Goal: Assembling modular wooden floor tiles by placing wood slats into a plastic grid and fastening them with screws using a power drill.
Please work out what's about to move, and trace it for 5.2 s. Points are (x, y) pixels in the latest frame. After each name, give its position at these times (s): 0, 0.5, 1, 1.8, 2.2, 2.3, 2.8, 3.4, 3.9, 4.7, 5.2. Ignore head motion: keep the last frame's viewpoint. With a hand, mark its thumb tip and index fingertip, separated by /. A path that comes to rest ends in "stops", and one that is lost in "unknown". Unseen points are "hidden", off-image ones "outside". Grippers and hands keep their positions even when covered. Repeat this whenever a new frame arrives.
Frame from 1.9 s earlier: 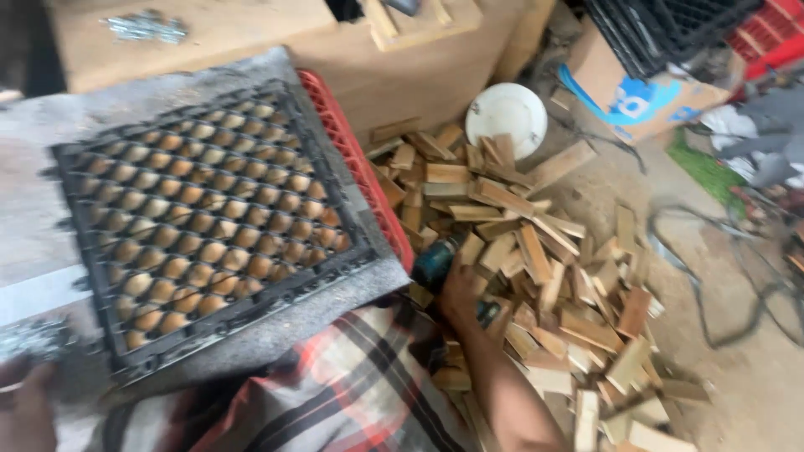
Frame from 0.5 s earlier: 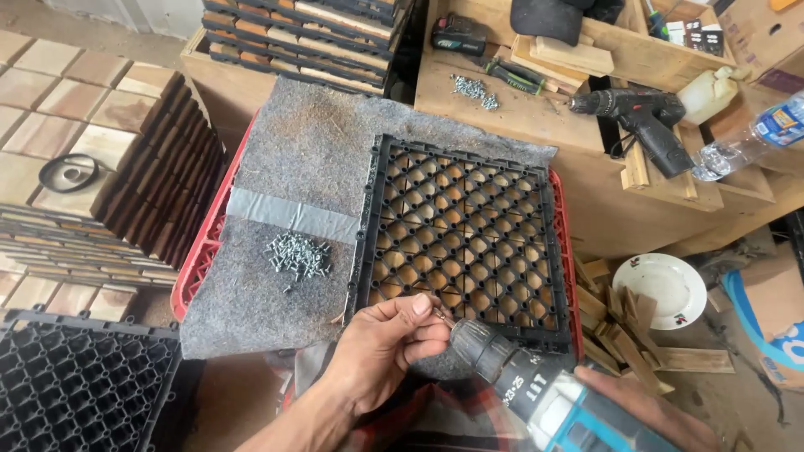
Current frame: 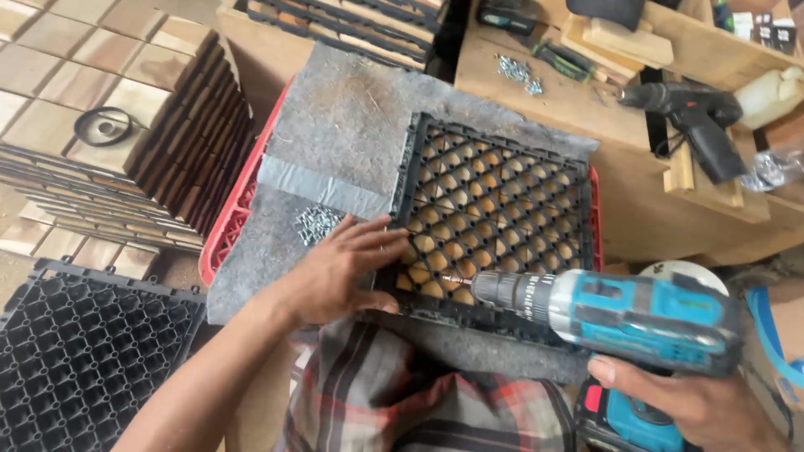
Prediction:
blue cordless drill: (628, 324) (567, 278) (558, 273) (530, 264) (513, 242) (510, 242) (494, 259) (502, 237) (633, 273) (696, 356) (661, 345)
small silver screw: (448, 277) (416, 285) (412, 285) (403, 286) hidden hidden hidden hidden hidden hidden hidden
small silver screw: hidden hidden hidden hidden hidden hidden hidden hidden hidden (456, 262) (473, 271)
left hand: (398, 313)/(410, 246) (394, 313)/(401, 266) (394, 311)/(400, 267) (395, 312)/(401, 261) (398, 314)/(400, 262) (398, 315)/(401, 262) (396, 317)/(399, 265) (332, 232)/(325, 217) (318, 222)/(319, 210) (441, 252)/(451, 256) (457, 278)/(468, 279)
right hand: (595, 361)/(588, 325) (542, 307)/(544, 263) (537, 306)/(533, 265) (505, 317)/(500, 271) (482, 301)/(479, 258) (479, 301)/(477, 260) (466, 315)/(467, 283) (483, 296)/(479, 260) (654, 305)/(615, 325) (492, 365)/(369, 224) (622, 389)/(635, 314)

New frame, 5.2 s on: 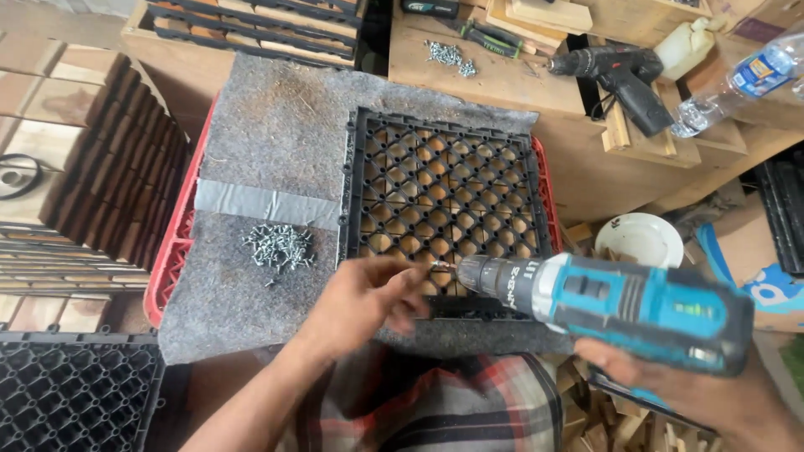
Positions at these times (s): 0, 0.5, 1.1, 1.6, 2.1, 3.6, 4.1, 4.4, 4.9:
blue cordless drill: (622, 308) (609, 278) (546, 239) (539, 252) (597, 270) hidden hidden hidden (647, 428)
small silver screw: (436, 266) (446, 291) hidden hidden hidden hidden hidden hidden hidden
left hand: (421, 277)/(434, 274) (434, 326)/(432, 246) (437, 325)/(433, 244) (438, 327)/(433, 245) (324, 250)/(312, 228) (509, 290)/(514, 297) (503, 282)/(505, 295) (508, 282)/(508, 299) (509, 292)/(514, 312)
right hand: (593, 357)/(595, 282) (580, 326)/(562, 273) (504, 291)/(478, 235) (518, 308)/(500, 286) (567, 325)/(556, 275) unknown

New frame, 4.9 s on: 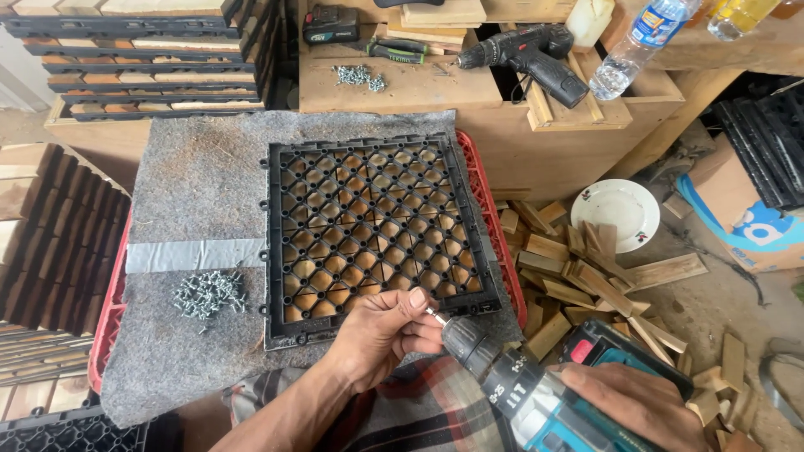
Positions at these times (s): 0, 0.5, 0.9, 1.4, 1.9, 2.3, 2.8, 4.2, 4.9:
blue cordless drill: (565, 412) (655, 341) (688, 284) (619, 238) (570, 221) (560, 207) (533, 225) (563, 327) (575, 331)
small silver screw: (430, 311) (465, 264) (501, 269) (483, 272) hidden hidden hidden hidden hidden
left hand: (424, 297)/(436, 316) (451, 245)/(477, 271) (477, 315)/(465, 225) (477, 315)/(463, 226) (479, 315)/(463, 227) (477, 317)/(462, 227) (447, 296)/(442, 233) (358, 261)/(349, 254) (366, 255)/(382, 268)
right hand: outside/(574, 359) (603, 362)/(616, 368) (639, 316)/(655, 312) (603, 302)/(589, 249) (571, 274)/(560, 268) (558, 264)/(532, 250) (550, 279)/(512, 253) (519, 362)/(534, 302) (522, 341)/(527, 290)

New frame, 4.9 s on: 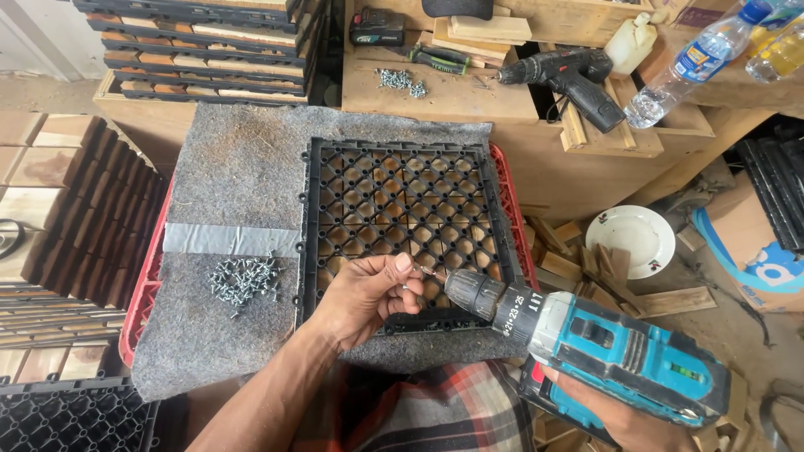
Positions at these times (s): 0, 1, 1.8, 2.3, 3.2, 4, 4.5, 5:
blue cordless drill: (609, 352) (636, 223) (579, 177) (556, 180) (564, 250) (480, 134) (407, 85) (370, 85)
small silver screw: (425, 270) (501, 218) hidden hidden hidden hidden hidden hidden
small silver screw: hidden hidden (466, 223) (467, 220) (415, 194) (351, 126) (315, 135) (299, 148)
left hand: (409, 258)/(421, 272) (464, 229)/(470, 226) (469, 234)/(462, 225) (467, 231)/(466, 229) (403, 186)/(421, 193) (310, 162)/(299, 162) (309, 165)/(303, 136) (313, 167)/(305, 134)
right hand: (556, 357)/(561, 307) (612, 269)/(616, 248) (577, 228)/(578, 220) (575, 228)/(544, 201) (530, 270)/(528, 236) (443, 163)/(459, 114) (399, 128)/(400, 112) (375, 131)/(373, 127)

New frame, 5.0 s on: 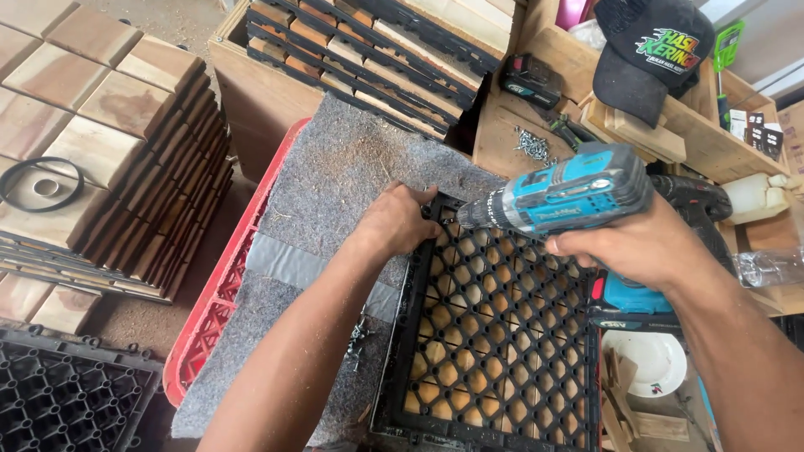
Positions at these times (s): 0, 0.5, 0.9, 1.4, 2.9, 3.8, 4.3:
blue cordless drill: (572, 198) (545, 169) (534, 187) (665, 299) (598, 301) (529, 245) (565, 293)
left hand: (439, 231)/(434, 184) (437, 231)/(432, 189) (437, 231)/(430, 191) (371, 333)/(364, 320) (422, 308)/(402, 267) (424, 309)/(401, 268) (388, 313)/(390, 310)
right hand: (553, 247)/(554, 244) (540, 220)/(564, 224) (535, 243)/(512, 209) (611, 335)/(629, 296) (573, 350)/(561, 293) (535, 299)/(517, 282) (535, 354)/(543, 288)

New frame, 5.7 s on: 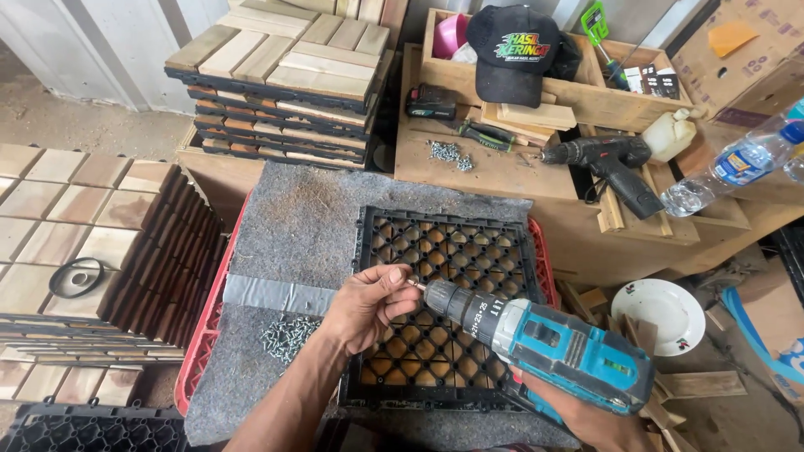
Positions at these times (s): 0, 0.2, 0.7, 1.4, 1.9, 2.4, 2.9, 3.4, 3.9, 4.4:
blue cordless drill: (559, 352) (558, 353) (561, 230) (489, 174) (471, 164) (473, 171) (469, 172) (515, 177) (534, 263) (536, 275)
small silver screw: (412, 282) (413, 281) (446, 223) hidden hidden hidden hidden hidden hidden hidden
left hand: (401, 275)/(409, 271) (399, 278)/(409, 273) (444, 241)/(416, 206) (460, 254)/(411, 205) (460, 254)/(411, 205) (354, 261)/(357, 247) (336, 335)/(333, 329) (339, 265)/(343, 257) (394, 220)/(405, 231) (387, 218)/(402, 230)
right hand: (526, 376)/(527, 340) (522, 379)/(522, 331) (538, 270)/(540, 230) (486, 214)/(505, 215) (477, 204)/(500, 197) (487, 216)/(502, 209) (485, 215)/(492, 214) (507, 227)/(503, 174) (501, 278)/(508, 270) (521, 293)/(524, 260)

